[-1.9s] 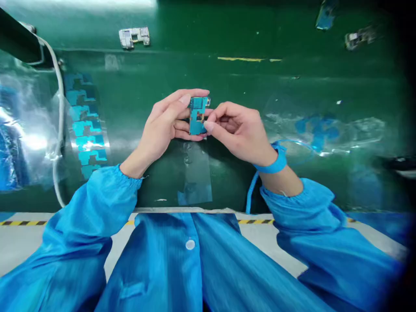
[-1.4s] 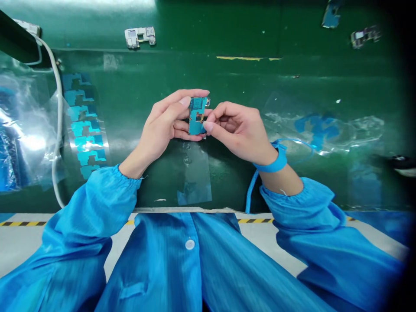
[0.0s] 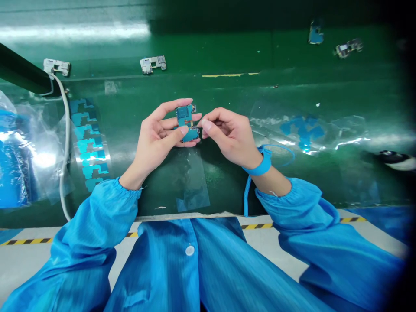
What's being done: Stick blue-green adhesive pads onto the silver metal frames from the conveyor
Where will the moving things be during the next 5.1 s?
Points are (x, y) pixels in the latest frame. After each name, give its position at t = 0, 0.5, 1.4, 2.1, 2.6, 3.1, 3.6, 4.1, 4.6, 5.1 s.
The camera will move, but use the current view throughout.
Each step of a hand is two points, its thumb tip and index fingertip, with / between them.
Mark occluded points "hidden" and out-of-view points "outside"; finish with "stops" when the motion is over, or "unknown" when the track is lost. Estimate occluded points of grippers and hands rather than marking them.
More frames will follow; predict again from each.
silver metal frame with blue-green pad: (187, 122) (187, 130) (187, 116) (293, 2) stops
silver metal frame: (153, 64) (153, 64) (153, 64) (154, 55) (133, 80) (141, 117) (132, 102) (148, 108) (148, 103) (164, 115)
blue-green adhesive pad: hidden hidden hidden (175, 127) (177, 131) (178, 135) (181, 123) (179, 122) (182, 126) (190, 119)
clear plastic backing sheet: (192, 182) (192, 182) (192, 182) (192, 182) (192, 182) (188, 172) (192, 165) (191, 168) (192, 180) (192, 180)
left hand: (197, 127)/(188, 102) (197, 124)/(193, 114) (186, 116)/(184, 106) (154, 106)/(151, 93) (132, 96)/(143, 60) (152, 104)/(151, 96) (154, 103)/(155, 81) (167, 108)/(163, 103) (161, 106)/(159, 86) (192, 122)/(180, 103)
right hand: (202, 126)/(203, 130) (188, 141)/(201, 146) (195, 123)/(201, 128) (155, 57)/(163, 51) (146, 93)/(158, 101) (187, 139)/(180, 127) (191, 131)/(192, 135) (185, 138)/(183, 141) (188, 133)/(192, 128) (195, 124)/(197, 124)

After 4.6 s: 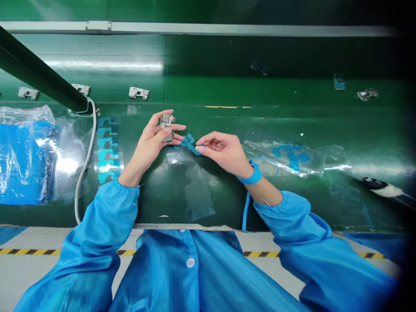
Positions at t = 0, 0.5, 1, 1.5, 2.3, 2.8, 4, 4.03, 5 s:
silver metal frame: (167, 126) (179, 135) (185, 137) (187, 140) (192, 144) stops
blue-green adhesive pad: (190, 144) (197, 139) (205, 133) (197, 140) (193, 144) stops
left hand: (175, 128)/(175, 113) (199, 142)/(190, 126) (186, 130)/(191, 131) (193, 135)/(192, 129) (187, 132)/(196, 129) stops
right hand: (195, 150)/(197, 146) (201, 143)/(202, 143) (206, 139)/(210, 143) (199, 148)/(203, 150) (196, 151)/(201, 153) stops

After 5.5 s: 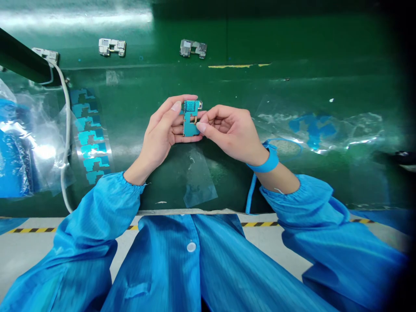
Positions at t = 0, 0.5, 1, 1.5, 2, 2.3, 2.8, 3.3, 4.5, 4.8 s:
silver metal frame: (191, 118) (191, 118) (191, 118) (191, 118) (191, 118) (192, 118) (194, 114) (193, 113) (199, 125) (201, 127)
blue-green adhesive pad: (190, 119) (191, 119) (191, 119) (191, 118) (190, 118) (190, 118) (189, 116) (189, 115) (194, 126) (197, 128)
left hand: (181, 101)/(196, 98) (181, 101)/(195, 99) (180, 102)/(195, 100) (183, 106)/(194, 99) (194, 117)/(196, 99) (195, 115)/(194, 98) (197, 121)/(193, 89) (205, 132)/(193, 89) (205, 126)/(207, 100) (207, 128)/(210, 100)
right hand: (193, 129)/(202, 130) (194, 128)/(203, 130) (194, 128)/(202, 130) (193, 128)/(203, 130) (193, 129)/(203, 130) (193, 129)/(203, 129) (207, 116)/(205, 122) (209, 117)/(208, 117) (200, 127)/(207, 125) (202, 127)/(211, 128)

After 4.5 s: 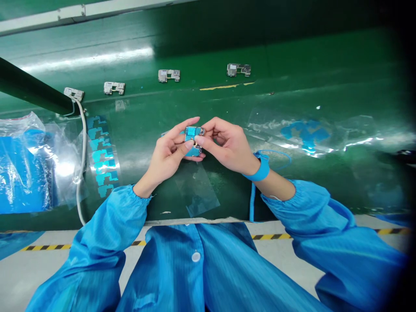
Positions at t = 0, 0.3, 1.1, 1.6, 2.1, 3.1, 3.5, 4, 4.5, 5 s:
silver metal frame: (194, 141) (196, 142) (194, 142) (184, 130) (199, 67) (265, 69) stops
silver metal frame: (169, 75) (169, 75) (169, 75) (169, 75) (186, 73) (132, 115) (144, 145) outside (136, 117) (185, 129)
blue-green adhesive pad: (192, 140) (195, 142) (194, 141) (183, 129) (205, 113) (265, 69) stops
blue-green adhesive pad: hidden (167, 137) (167, 137) (167, 137) (167, 137) (176, 137) hidden hidden hidden (200, 126)
clear plastic backing sheet: (198, 188) (198, 188) (198, 188) (198, 188) (198, 188) (183, 173) (156, 170) hidden hidden hidden
left hand: (198, 143)/(200, 119) (201, 144)/(202, 119) (199, 142)/(198, 120) (188, 131)/(185, 113) (163, 120)/(167, 112) (150, 114)/(142, 101) (172, 149)/(173, 124) (13, 147)/outside (141, 109)/(145, 104) (204, 135)/(197, 118)
right hand: (194, 143)/(202, 140) (195, 143)/(205, 143) (205, 130)/(205, 142) (184, 144)/(197, 146) (192, 79)/(199, 70) (182, 138)/(179, 134) (219, 99)/(216, 98) unknown

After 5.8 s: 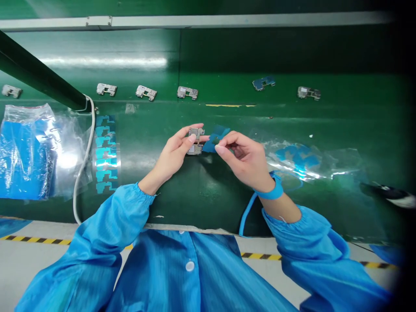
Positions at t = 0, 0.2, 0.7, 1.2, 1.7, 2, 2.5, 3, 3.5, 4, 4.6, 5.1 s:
silver metal frame: (195, 140) (197, 144) (202, 147) (203, 147) (203, 148) stops
blue-green adhesive pad: (215, 139) (211, 143) (204, 148) stops
left hand: (199, 133)/(202, 127) (204, 138)/(202, 128) (198, 132)/(208, 134) (197, 132)/(206, 133) (200, 133)/(210, 133) (200, 134)/(211, 134) (200, 133)/(212, 133) (198, 132)/(211, 134) (199, 134)/(212, 135) (201, 134)/(212, 135) (210, 153)/(212, 134) (213, 156)/(212, 134)
right hand: (216, 147)/(220, 151) (211, 152)/(215, 156) (205, 157)/(210, 160) (203, 158)/(210, 161) (204, 159)/(210, 161) (203, 160)/(210, 161) (203, 160)/(210, 161) (202, 160)/(210, 161) stops

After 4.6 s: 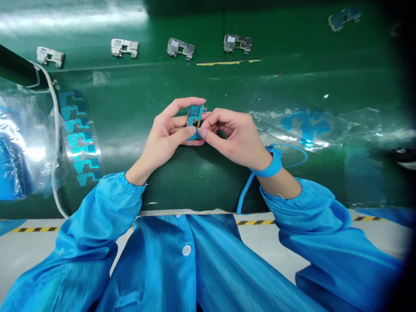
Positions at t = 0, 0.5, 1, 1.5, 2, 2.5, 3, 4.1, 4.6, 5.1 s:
silver metal frame: (194, 121) (196, 122) (197, 121) (196, 118) (196, 119) (195, 116) (191, 118) (145, 14) (127, 29) (127, 29)
silver metal frame: (125, 48) (125, 48) (125, 48) (125, 48) (125, 48) (125, 48) (125, 48) (125, 48) (90, 65) outside
blue-green adhesive pad: (194, 121) (195, 122) (196, 121) (195, 118) (194, 119) (195, 116) (191, 118) (144, 14) (127, 29) (127, 29)
left hand: (201, 127)/(203, 101) (205, 129)/(203, 102) (202, 131)/(203, 100) (196, 126)/(193, 97) (196, 128)/(195, 99) (199, 129)/(193, 95) (196, 111)/(187, 96) (116, 72)/(114, 67) (121, 69)/(116, 53) outside
right hand: (192, 137)/(205, 137) (193, 137)/(206, 137) (195, 135)/(207, 137) (204, 127)/(207, 133) (197, 132)/(208, 134) (205, 123)/(210, 130) (198, 129)/(204, 131) (154, 35)/(169, 47) (121, 70)/(140, 58) (129, 188)/(116, 176)

